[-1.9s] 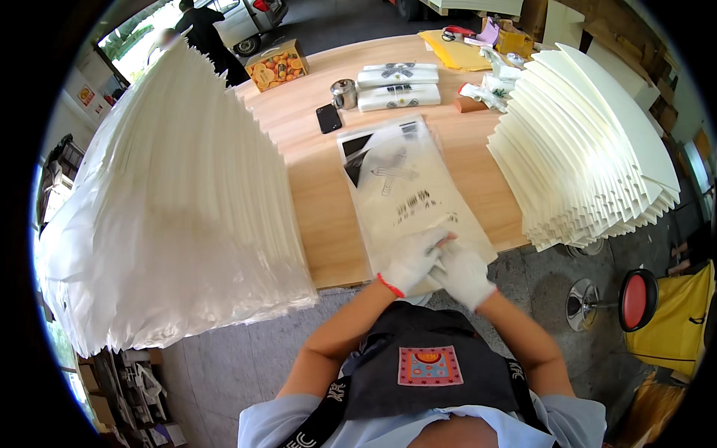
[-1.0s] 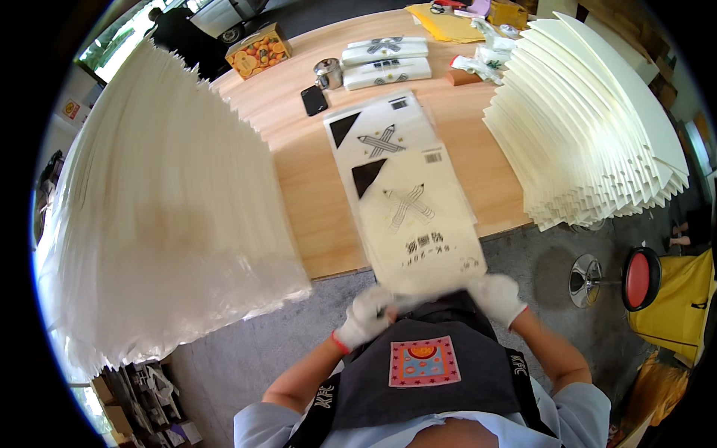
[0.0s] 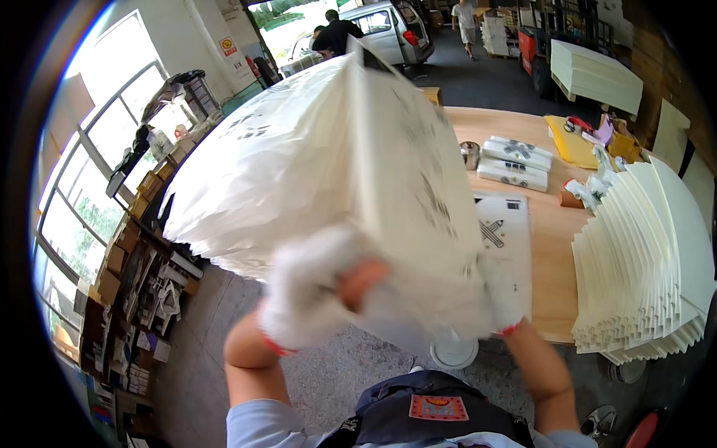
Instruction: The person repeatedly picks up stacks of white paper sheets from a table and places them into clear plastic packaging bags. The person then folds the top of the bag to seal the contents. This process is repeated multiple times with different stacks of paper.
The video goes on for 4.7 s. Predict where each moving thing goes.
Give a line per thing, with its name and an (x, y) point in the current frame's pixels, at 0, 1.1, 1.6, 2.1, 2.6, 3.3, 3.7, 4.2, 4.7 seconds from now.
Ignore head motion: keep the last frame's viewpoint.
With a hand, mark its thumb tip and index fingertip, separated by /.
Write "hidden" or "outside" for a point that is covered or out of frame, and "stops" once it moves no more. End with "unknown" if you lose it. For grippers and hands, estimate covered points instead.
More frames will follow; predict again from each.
clear printed plastic bag: (499, 249) (487, 256) (498, 260) (502, 266) (551, 267) (587, 286) (555, 269) (528, 236) (509, 239)
stack of white paper sheets: hidden hidden hidden (680, 235) (680, 235) (676, 266) (619, 266) (554, 273) (513, 289)
left hand: (374, 268)/(371, 249) (478, 316)/(476, 310) (482, 284)/(480, 288) (504, 258)/(516, 248) (546, 299)/(551, 294) (641, 235)/(639, 238) (587, 231)/(593, 212) (516, 203)/(529, 193) (519, 323)/(540, 313)
right hand: (476, 262)/(461, 258) (518, 335)/(508, 340) (500, 310)/(490, 317) (518, 293)/(507, 300) (545, 322)/(546, 319) (637, 292)/(647, 286) (636, 306)/(646, 281) (574, 325)/(578, 320) (511, 308)/(515, 291)

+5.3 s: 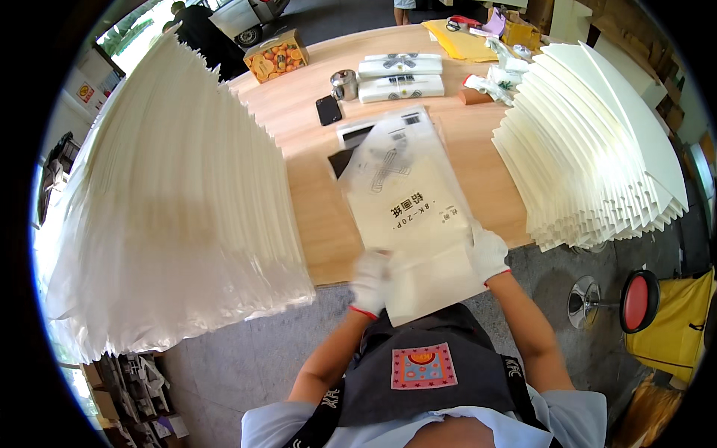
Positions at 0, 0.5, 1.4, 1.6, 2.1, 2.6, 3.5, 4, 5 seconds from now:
clear printed plastic bag: (406, 196) (411, 258) (385, 216) (247, 184) (76, 195) hidden hidden hidden hidden
stack of white paper sheets: (423, 241) (411, 252) (382, 204) (235, 157) (71, 183) hidden hidden hidden hidden
clear printed plastic bag: (375, 132) (375, 132) (375, 132) (375, 132) (375, 132) (407, 190) (411, 193) (429, 182) (448, 201)
stack of white paper sheets: hidden hidden hidden hidden hidden hidden (645, 129) (645, 129) (598, 172)
left hand: (389, 267)/(388, 260) (379, 347)/(373, 345) (392, 261)/(384, 259) (142, 333)/(128, 288) (93, 310)/(85, 293) (422, 246)/(417, 239) (431, 177)/(440, 166) (492, 201)/(498, 186) (528, 190)/(538, 164)
right hand: (467, 236)/(475, 225) (471, 337)/(480, 339) (436, 271)/(424, 265) (394, 189)/(377, 182) (136, 111)/(172, 145) (469, 253)/(461, 260) (455, 213)/(450, 225) (531, 228)/(537, 212) (583, 215)/(585, 181)

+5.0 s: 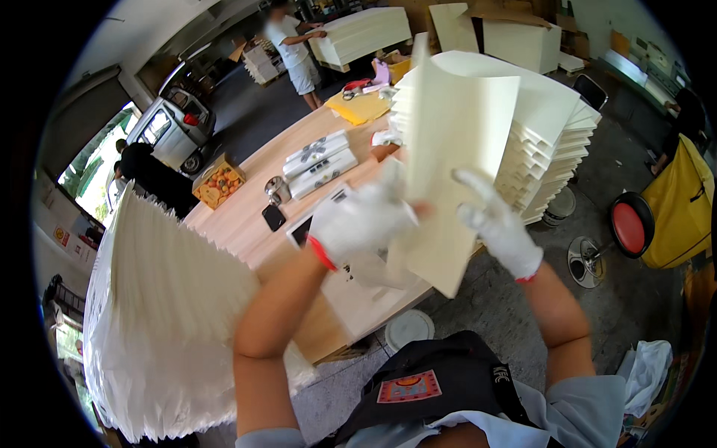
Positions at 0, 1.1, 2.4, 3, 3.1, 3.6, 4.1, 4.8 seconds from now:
clear printed plastic bag: (381, 252) (340, 252) (355, 295) (367, 286) (366, 288) (204, 275) (106, 296) hidden
stack of white paper sheets: (454, 162) (377, 264) (375, 290) (375, 278) (374, 278) (200, 255) (101, 288) hidden
clear printed plastic bag: (350, 271) (350, 271) (350, 271) (350, 271) (350, 271) (350, 271) (350, 271) (354, 257)
left hand: (409, 213)/(411, 189) (427, 278)/(439, 265) (353, 359)/(348, 366) (359, 343)/(361, 345) (353, 338)/(355, 341) (204, 362)/(186, 349) (103, 387)/(102, 384) (388, 288)/(385, 287)
right hand: (464, 205)/(460, 175) (387, 304)/(386, 290) (454, 301)/(454, 307) (443, 330)/(441, 331) (461, 337)/(461, 344) (332, 240)/(318, 239) (110, 249)/(144, 255) (435, 296)/(435, 308)

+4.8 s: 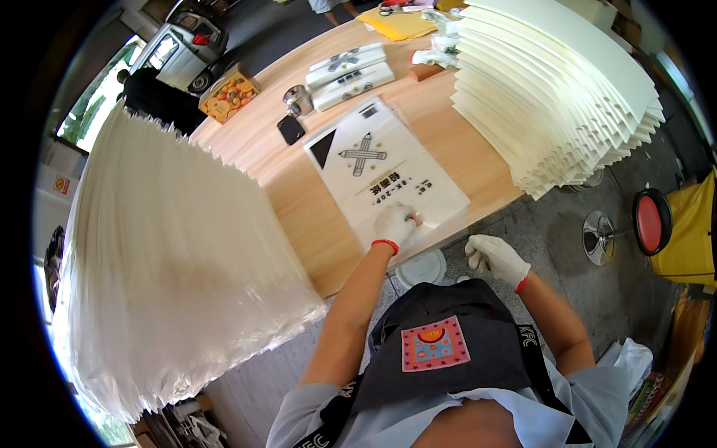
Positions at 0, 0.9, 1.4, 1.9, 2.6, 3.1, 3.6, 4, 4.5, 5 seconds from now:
clear printed plastic bag: (384, 179) (392, 183) (411, 149) (514, 154) (455, 159) (402, 153) (396, 160) (398, 198) (409, 241) (402, 218)
stack of white paper sheets: hidden (573, 44) (573, 44) (584, 40) (520, 91) (491, 200) (428, 184) (416, 223) (408, 233) (398, 205)
left hand: (417, 219)/(413, 217) (414, 157)/(414, 152) (446, 154)/(449, 147) (532, 93)/(527, 96) (523, 188)/(513, 120) (445, 213)/(455, 181) (480, 211)/(491, 202) (426, 265)/(423, 262) (394, 324)/(390, 325) (370, 294)/(372, 295)
right hand: (473, 238)/(470, 252) (408, 182)/(408, 176) (560, 159)/(557, 145) (629, 104)/(634, 99) (528, 142)/(526, 123) (514, 202)/(516, 201) (423, 217)/(432, 207) (470, 222)/(475, 214) (485, 296)/(492, 293) (483, 237)/(488, 245)

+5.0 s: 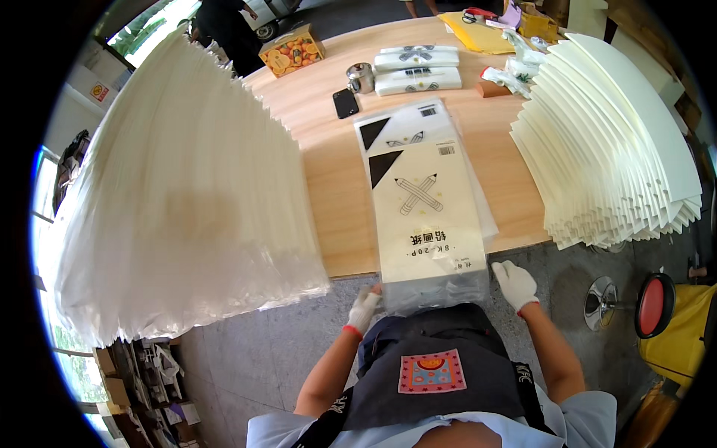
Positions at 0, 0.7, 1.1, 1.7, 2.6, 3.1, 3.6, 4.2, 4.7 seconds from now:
clear printed plastic bag: (426, 224) (57, 162) (81, 199) hidden hidden hidden hidden hidden hidden
stack of white paper sheets: (426, 211) hidden (78, 190) hidden hidden hidden hidden hidden hidden
clear printed plastic bag: (406, 132) (406, 132) (406, 132) (422, 182) (445, 184) (451, 165) (507, 187) (512, 180) (455, 167)
stack of white paper sheets: hidden hidden hidden hidden (647, 123) (647, 123) (655, 146) (599, 159) (510, 233)
right hand: (497, 267)/(499, 276) (170, 57)/(185, 84) (135, 147)/(183, 149) (487, 274)/(478, 282) (458, 195)/(467, 189) (656, 205)/(663, 191) (631, 206)/(645, 203) (569, 217)/(583, 187) (525, 262)/(530, 254)

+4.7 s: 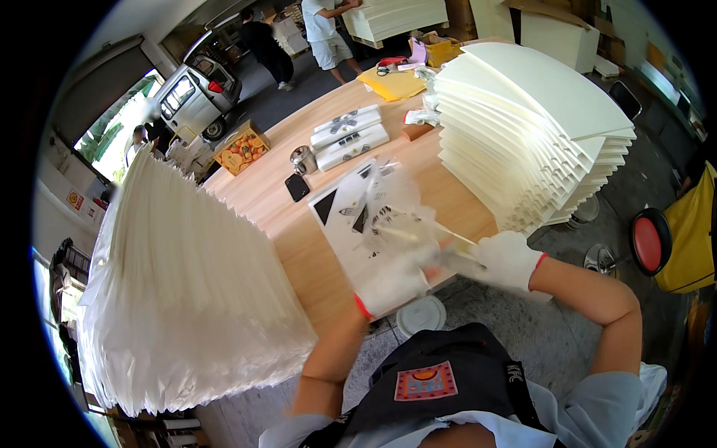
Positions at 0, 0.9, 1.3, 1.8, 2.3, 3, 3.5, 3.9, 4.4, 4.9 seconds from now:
clear printed plastic bag: (392, 213) (386, 251) (397, 264) (414, 288) (390, 277) (390, 266) (384, 271) (110, 244) (107, 252) hidden
stack of white paper sheets: (459, 249) (413, 270) (410, 276) (417, 285) (391, 268) (389, 256) (384, 259) (97, 222) (107, 243) hidden
left hand: (436, 274)/(441, 241) (429, 306)/(431, 300) (391, 331)/(383, 324) (387, 367)/(383, 367) (346, 354)/(342, 357) (372, 352)/(375, 357) (373, 287)/(372, 285) unknown
right hand: (482, 267)/(485, 259) (438, 317)/(441, 296) (464, 298)/(472, 292) (479, 348)/(496, 349) (443, 282)/(438, 282) (449, 300)/(447, 296) (436, 286)/(425, 285) (203, 174)/(197, 181) (150, 207)/(176, 223) (452, 285)/(449, 294)

